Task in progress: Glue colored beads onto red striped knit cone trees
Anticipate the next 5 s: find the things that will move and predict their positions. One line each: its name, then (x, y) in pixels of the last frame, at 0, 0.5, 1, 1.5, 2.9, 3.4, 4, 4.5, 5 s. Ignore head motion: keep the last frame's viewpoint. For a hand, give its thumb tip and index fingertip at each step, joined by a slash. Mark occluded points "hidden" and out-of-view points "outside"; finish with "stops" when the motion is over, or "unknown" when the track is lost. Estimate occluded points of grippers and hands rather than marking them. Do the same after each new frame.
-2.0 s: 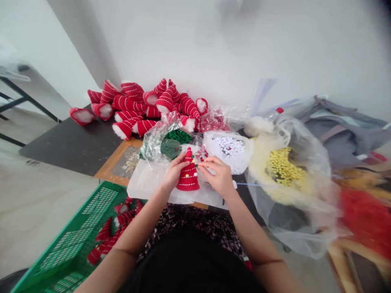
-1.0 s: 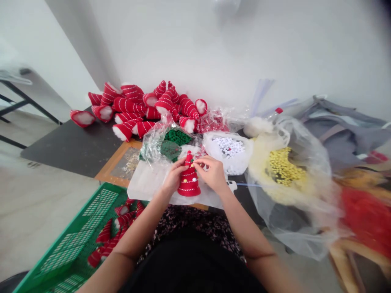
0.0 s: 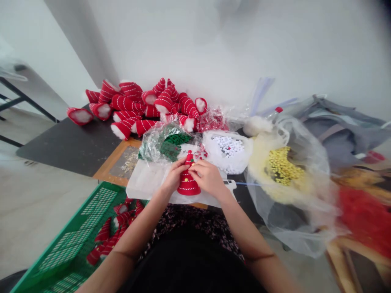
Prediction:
red striped knit cone tree: (79, 116) (79, 116) (79, 116) (79, 116) (84, 126) (176, 178) (183, 178) (194, 168) (196, 170)
white hot glue gun: (230, 185) (230, 185) (230, 185) (230, 185) hidden (227, 188) (250, 191) (245, 190) (234, 191)
left hand: (190, 166)/(190, 160) (186, 166)/(189, 158) (182, 165)/(186, 159) (182, 165)/(185, 159) (79, 124)/(76, 122) (159, 192)/(165, 179) (190, 177)/(184, 166) (196, 154)/(196, 158) (202, 162)/(199, 159)
right hand: (190, 171)/(187, 175) (195, 168)/(191, 170) (195, 173)/(192, 175) (189, 180)/(185, 178) unknown

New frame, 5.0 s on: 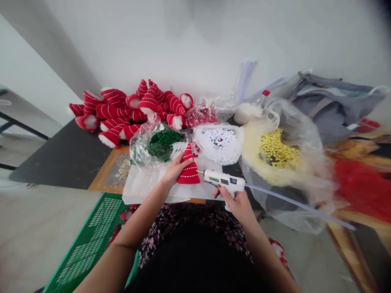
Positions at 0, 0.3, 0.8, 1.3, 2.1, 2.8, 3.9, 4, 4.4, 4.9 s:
white hot glue gun: (226, 182) (221, 187) (220, 188) (225, 184) (222, 186) (224, 183) (216, 191) (216, 192) (222, 187) (218, 184)
right hand: (219, 186)/(217, 196) (215, 192)/(217, 201) (213, 193)/(215, 201) (219, 188)/(217, 189) (217, 190)/(218, 188) (218, 187)/(218, 199) (212, 195)/(213, 197) (212, 195)/(214, 197) (218, 192)/(217, 188) (213, 189)/(214, 186)

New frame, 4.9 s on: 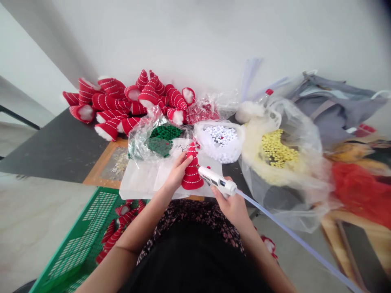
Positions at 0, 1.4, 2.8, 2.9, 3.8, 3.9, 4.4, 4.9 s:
red striped knit cone tree: (192, 169) (189, 172) (194, 175) (194, 175) (178, 169) stops
white hot glue gun: (219, 181) (228, 177) (231, 172) (231, 172) (220, 177) (212, 174) stops
left hand: (193, 156)/(193, 154) (187, 155)/(191, 155) (196, 161)/(199, 159) (196, 161)/(198, 159) (176, 154)/(179, 153) stops
right hand: (213, 186)/(214, 184) (217, 183)/(218, 184) (218, 179)/(218, 180) (217, 180)/(218, 181) (219, 169)/(223, 175) (211, 161)/(207, 162) (198, 154)/(195, 157) (188, 161)/(183, 162)

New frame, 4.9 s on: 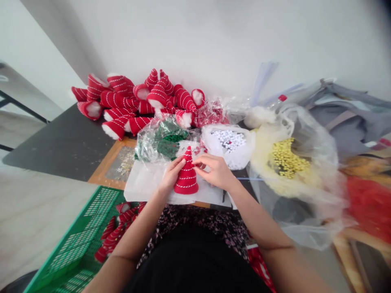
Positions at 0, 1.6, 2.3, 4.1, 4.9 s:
right hand: (196, 166)/(191, 167) (187, 170)/(183, 173) (193, 166)/(189, 170) (198, 177)/(193, 176) (228, 146)/(224, 144)

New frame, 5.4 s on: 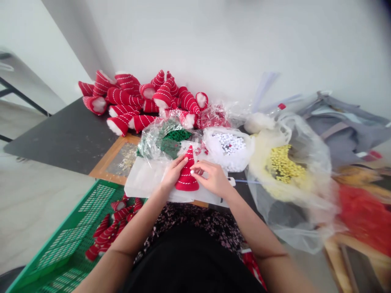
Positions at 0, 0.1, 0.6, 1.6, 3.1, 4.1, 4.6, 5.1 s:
right hand: (192, 172)/(188, 173) (190, 174)/(187, 178) (186, 145)/(181, 144) (199, 173)/(197, 173) (197, 153)/(192, 155) (206, 161)/(201, 161) (192, 159)/(194, 162) (262, 147)/(258, 148)

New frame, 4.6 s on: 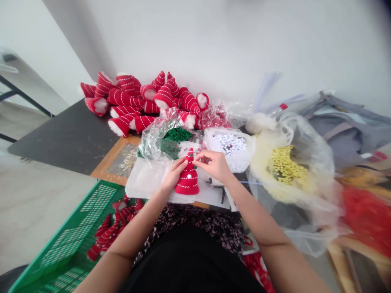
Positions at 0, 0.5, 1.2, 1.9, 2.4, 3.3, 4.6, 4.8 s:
small yellow bead: hidden hidden hidden hidden (212, 172) hidden (185, 180) (188, 181)
left hand: (188, 161)/(189, 158) (187, 160)/(187, 159) (188, 160)/(187, 158) (187, 160)/(188, 159) (191, 160)/(191, 160) (199, 161)/(198, 163) (191, 162)/(189, 160) (194, 163)/(191, 161)
right hand: (192, 160)/(194, 163) (263, 148)/(260, 149) (282, 157)/(283, 160) (197, 175)/(194, 174) (202, 172)/(199, 172) (194, 177)/(188, 182) (203, 175)/(199, 178) (198, 179)/(192, 182)

